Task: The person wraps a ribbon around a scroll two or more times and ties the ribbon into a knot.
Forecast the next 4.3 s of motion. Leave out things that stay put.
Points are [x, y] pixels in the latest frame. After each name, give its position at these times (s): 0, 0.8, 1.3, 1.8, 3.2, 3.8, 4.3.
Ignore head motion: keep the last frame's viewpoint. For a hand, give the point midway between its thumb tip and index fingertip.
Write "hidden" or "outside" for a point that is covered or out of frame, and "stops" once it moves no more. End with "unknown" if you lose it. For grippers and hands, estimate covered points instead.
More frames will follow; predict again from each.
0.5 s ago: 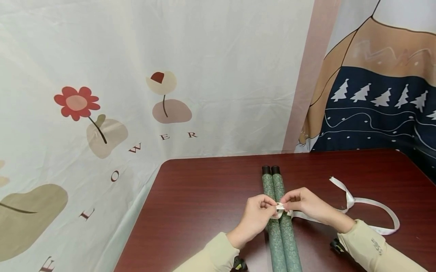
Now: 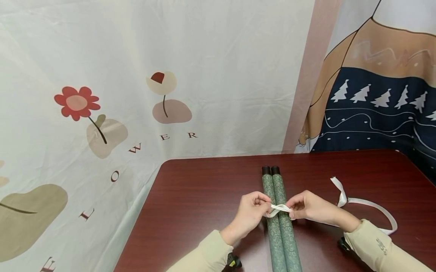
left hand: [265, 205] [260, 203] [258, 202] [256, 201] [217, 197] [204, 198] [196, 199]
right hand: [282, 216] [285, 216] [291, 218] [295, 220] [316, 200] [317, 191] [326, 187]

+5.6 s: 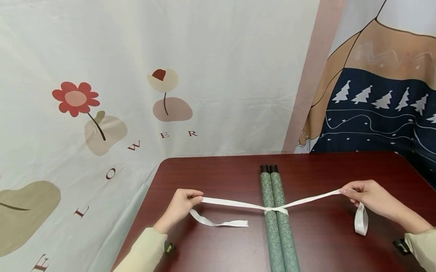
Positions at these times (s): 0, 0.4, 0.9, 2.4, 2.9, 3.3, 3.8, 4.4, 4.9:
left hand: [196, 198] [187, 202] [181, 210] [212, 197] [246, 213] [247, 223] [252, 204] [258, 196] [259, 193]
right hand: [337, 193] [350, 191] [361, 195] [363, 204] stops

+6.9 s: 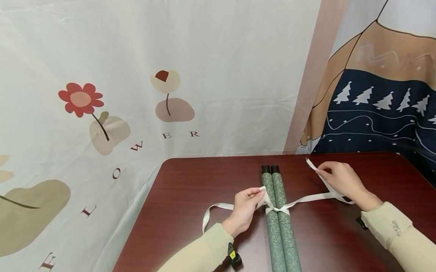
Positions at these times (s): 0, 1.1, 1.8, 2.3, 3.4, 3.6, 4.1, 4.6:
left hand: [260, 193] [260, 192] [267, 189] [254, 185] [257, 194] [256, 192] [254, 193] [264, 203]
right hand: [313, 172] [260, 183] [262, 188] [264, 187] [267, 186] stops

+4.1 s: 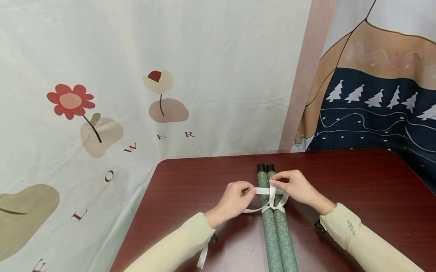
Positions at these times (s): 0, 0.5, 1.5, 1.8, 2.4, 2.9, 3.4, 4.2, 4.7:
left hand: [250, 192] [259, 202] [296, 228] [297, 233] [261, 190] [269, 191] [267, 192] stops
right hand: [265, 183] [263, 183] [264, 183] [264, 183] [263, 184] [262, 186] [269, 202] [281, 218] [309, 220]

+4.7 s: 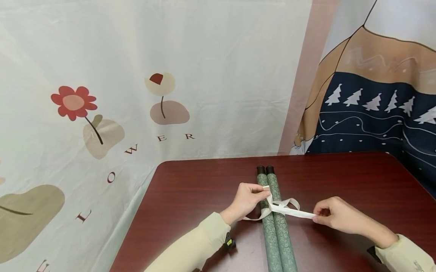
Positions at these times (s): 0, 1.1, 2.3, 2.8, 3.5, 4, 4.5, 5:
left hand: [265, 194] [261, 194] [261, 194] [262, 194] [265, 199] [272, 217] [278, 235] [272, 242]
right hand: [309, 221] [365, 227] [367, 218] [310, 213] [289, 219] [288, 209] [283, 203] [282, 202]

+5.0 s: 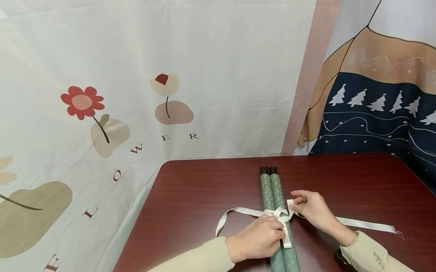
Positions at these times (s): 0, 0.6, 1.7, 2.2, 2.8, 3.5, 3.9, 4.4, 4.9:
left hand: [275, 241] [272, 242] [270, 220] [268, 217] [271, 209] [275, 216] [275, 221] stops
right hand: [285, 202] [282, 204] [285, 204] [282, 210] [276, 215] [276, 212] [277, 209] [271, 205] [266, 209]

